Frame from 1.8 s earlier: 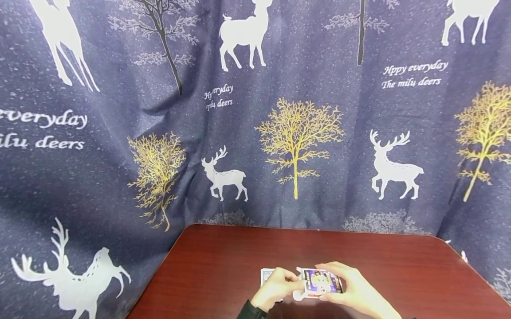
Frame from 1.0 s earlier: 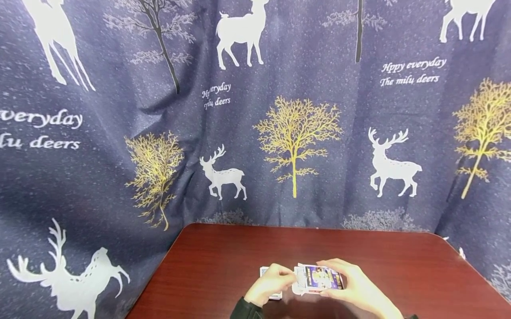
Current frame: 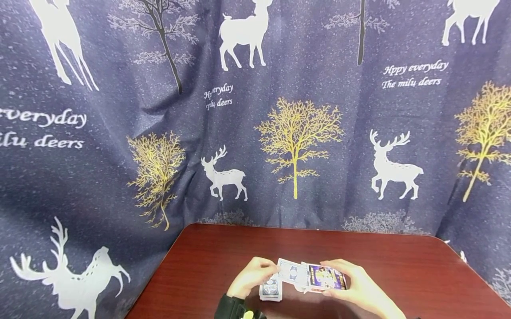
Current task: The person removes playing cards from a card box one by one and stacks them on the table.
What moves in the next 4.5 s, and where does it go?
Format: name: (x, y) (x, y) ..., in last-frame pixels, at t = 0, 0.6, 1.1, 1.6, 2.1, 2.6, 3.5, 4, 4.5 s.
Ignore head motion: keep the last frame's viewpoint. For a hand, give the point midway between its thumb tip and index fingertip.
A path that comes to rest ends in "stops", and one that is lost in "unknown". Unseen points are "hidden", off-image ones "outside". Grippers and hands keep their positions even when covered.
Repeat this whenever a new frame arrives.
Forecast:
blue-backed playing card: (292, 273) (266, 263) (262, 277) (268, 280) stops
blue-backed playing card: hidden hidden hidden hidden hidden hidden hidden (294, 278) (286, 272)
left hand: (278, 273) (257, 260) (259, 268) (265, 267) (268, 268) (271, 263) (302, 290) (282, 286) (271, 272)

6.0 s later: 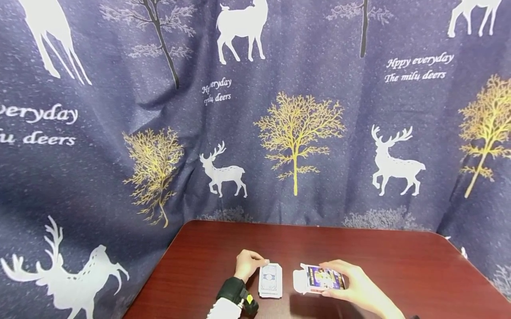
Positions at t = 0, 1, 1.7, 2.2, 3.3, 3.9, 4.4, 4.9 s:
blue-backed playing card: hidden hidden hidden hidden (276, 269) (267, 277) stops
left hand: (265, 264) (302, 283) (300, 291) (298, 287) (261, 258) (262, 260) stops

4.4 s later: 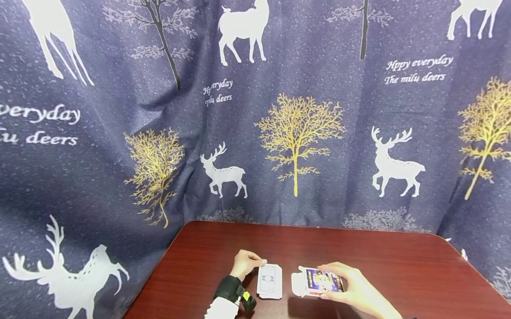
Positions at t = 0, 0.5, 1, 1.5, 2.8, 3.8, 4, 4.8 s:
blue-backed playing card: hidden hidden hidden hidden (297, 279) (274, 260) (263, 271) (269, 277)
left hand: (263, 264) (262, 264) (294, 282) (301, 290) (285, 279) (257, 258) (257, 257) (261, 262)

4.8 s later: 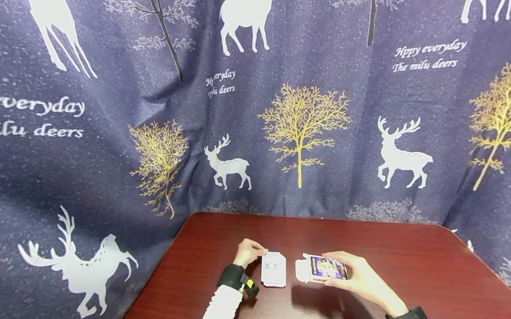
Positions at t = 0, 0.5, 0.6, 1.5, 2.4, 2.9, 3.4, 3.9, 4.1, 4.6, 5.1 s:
blue-backed playing card: hidden hidden hidden hidden (310, 265) (305, 266) (274, 260) (269, 262) (272, 263) (276, 263) (277, 266)
left hand: (265, 253) (266, 255) (266, 253) (307, 273) (301, 270) (283, 260) (265, 252) (265, 252) (265, 253) (266, 255) (270, 251)

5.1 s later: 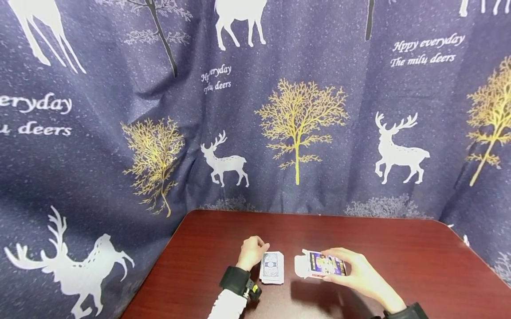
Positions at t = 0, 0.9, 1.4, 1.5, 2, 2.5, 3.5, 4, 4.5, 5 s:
blue-backed playing card: hidden hidden (305, 263) (306, 262) (304, 261) (296, 252) (265, 261) (270, 262) (272, 266) (275, 272)
left hand: (267, 248) (299, 277) (298, 272) (296, 270) (285, 262) (275, 254) (261, 249) (263, 252) (264, 254) (274, 251)

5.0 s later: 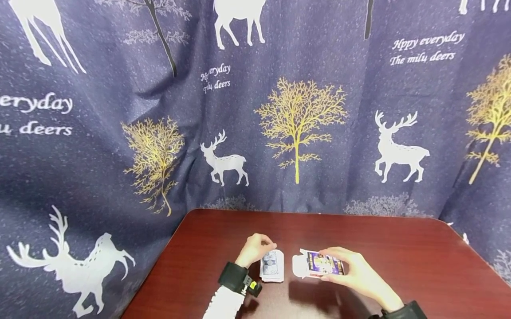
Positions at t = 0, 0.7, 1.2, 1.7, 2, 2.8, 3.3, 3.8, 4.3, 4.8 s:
blue-backed playing card: hidden hidden hidden (300, 262) (298, 262) (289, 254) (273, 254) (266, 265) stops
left hand: (274, 249) (302, 274) (301, 274) (294, 270) (291, 266) (277, 254) (265, 245) (260, 255) (263, 252) (261, 250)

